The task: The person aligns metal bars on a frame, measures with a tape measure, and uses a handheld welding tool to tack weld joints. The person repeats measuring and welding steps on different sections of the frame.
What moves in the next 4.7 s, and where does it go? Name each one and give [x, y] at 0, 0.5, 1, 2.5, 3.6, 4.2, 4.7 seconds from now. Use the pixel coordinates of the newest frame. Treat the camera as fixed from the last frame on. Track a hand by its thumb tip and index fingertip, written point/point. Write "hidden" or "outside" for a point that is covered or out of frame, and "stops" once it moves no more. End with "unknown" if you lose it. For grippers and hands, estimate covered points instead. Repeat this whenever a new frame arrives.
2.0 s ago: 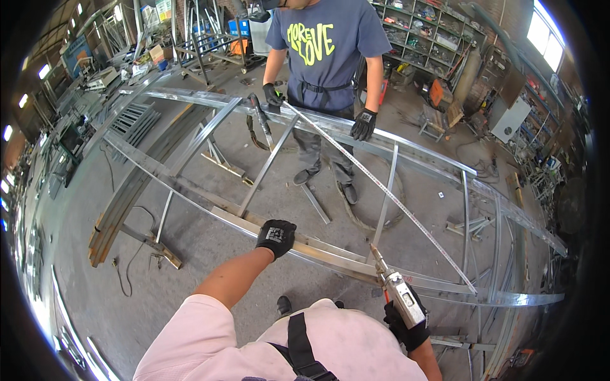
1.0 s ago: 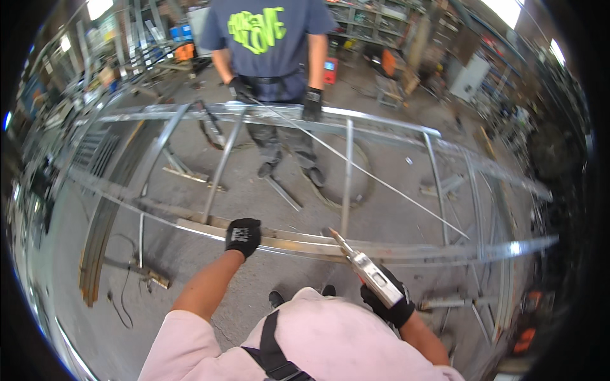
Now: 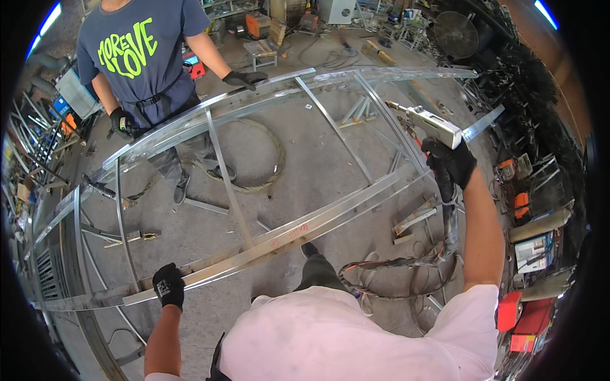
handheld welding gun: [434, 126] [366, 109] [357, 143] [370, 172] stops
rectangular steel tube frame: [253, 253] [253, 253] [259, 262] [263, 268] [266, 268] [261, 265] [266, 275]
left hand: [175, 275]/[174, 268] [190, 283]/[182, 279] [220, 283]/[204, 284] [199, 279]/[201, 286] [201, 278]/[205, 284] [203, 270]/[205, 281] [217, 281]/[225, 284]
right hand: [427, 147]/[426, 132] [365, 128]/[363, 125] [358, 154]/[359, 154] [325, 135]/[329, 137] [332, 139]/[336, 139] [332, 135]/[336, 135] [341, 128]/[346, 130]

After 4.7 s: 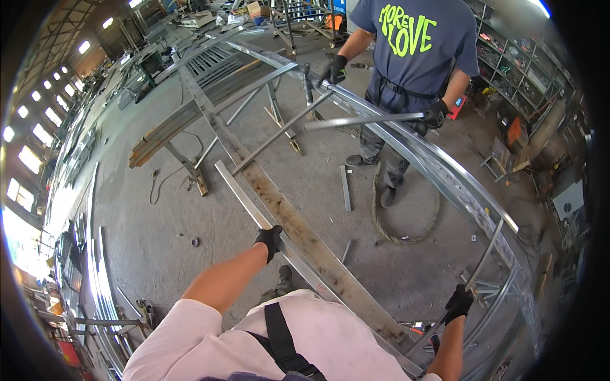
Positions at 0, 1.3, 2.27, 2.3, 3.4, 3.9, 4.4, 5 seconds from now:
rectangular steel tube frame: [300, 267] [117, 170] [121, 226] [121, 227] [117, 190] [131, 223] [134, 223] [105, 191]
left hand: [280, 225]/[280, 233] [107, 193]/[102, 182] [114, 272]/[112, 272] [115, 273]/[113, 273] [92, 274]/[88, 271] [111, 284]/[108, 283] [111, 284]/[109, 284] [78, 263]/[77, 262]
right hand: [461, 285]/[461, 290] [148, 199]/[144, 183] [132, 199]/[129, 194] [131, 199]/[128, 195] [168, 162]/[170, 161] [172, 182]/[174, 178] [170, 184]/[172, 181] [162, 169]/[165, 166]

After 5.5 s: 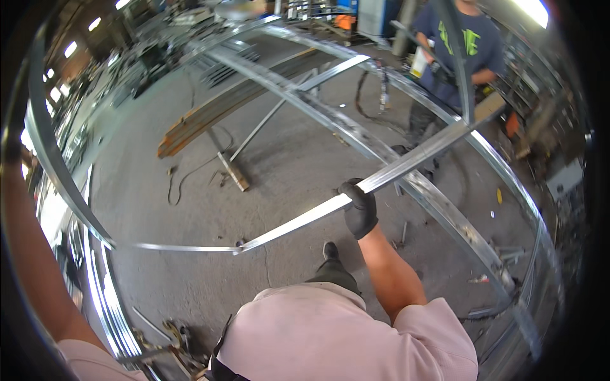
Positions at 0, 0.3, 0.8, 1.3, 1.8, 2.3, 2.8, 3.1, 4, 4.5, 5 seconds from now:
rectangular steel tube frame: [329, 207] [401, 225] [450, 225] [426, 238] [412, 234] [416, 224] [411, 227] [407, 231] [411, 224] [418, 229] [418, 229]
tape measure: hidden hidden hidden hidden hidden hidden hidden hidden [493, 137] [491, 204] [484, 210]
right hand: [347, 190]/[348, 187] [444, 220]/[440, 222] [509, 248]/[505, 250] [486, 257]/[483, 256] [470, 245]/[467, 246] [465, 225]/[454, 227] [460, 230]/[447, 237] [475, 247]/[469, 249] [480, 245]/[477, 249] [499, 288]/[497, 287] [499, 295]/[497, 295]

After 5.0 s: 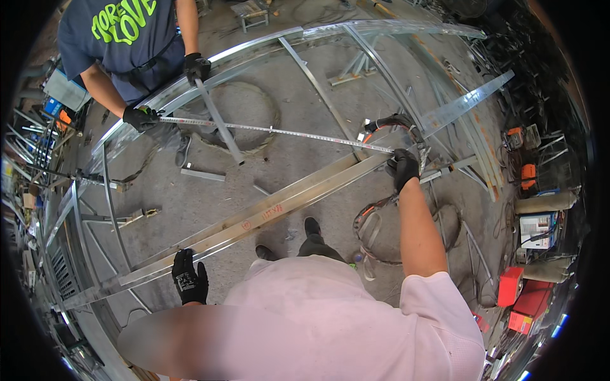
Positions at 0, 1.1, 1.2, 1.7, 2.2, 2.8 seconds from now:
tape measure: [272, 130] [229, 133] [227, 134] [227, 125] [226, 124] [208, 116]
left hand: [200, 265]/[190, 251] [208, 257]/[199, 248] [209, 257]/[199, 248] [221, 258]/[202, 244] [164, 270]/[151, 276] [123, 283]/[128, 287]
right hand: [397, 149]/[395, 150] [401, 142]/[398, 140] [402, 142]/[398, 141] [405, 136]/[403, 136] [405, 131]/[403, 133] [404, 149]/[409, 140]

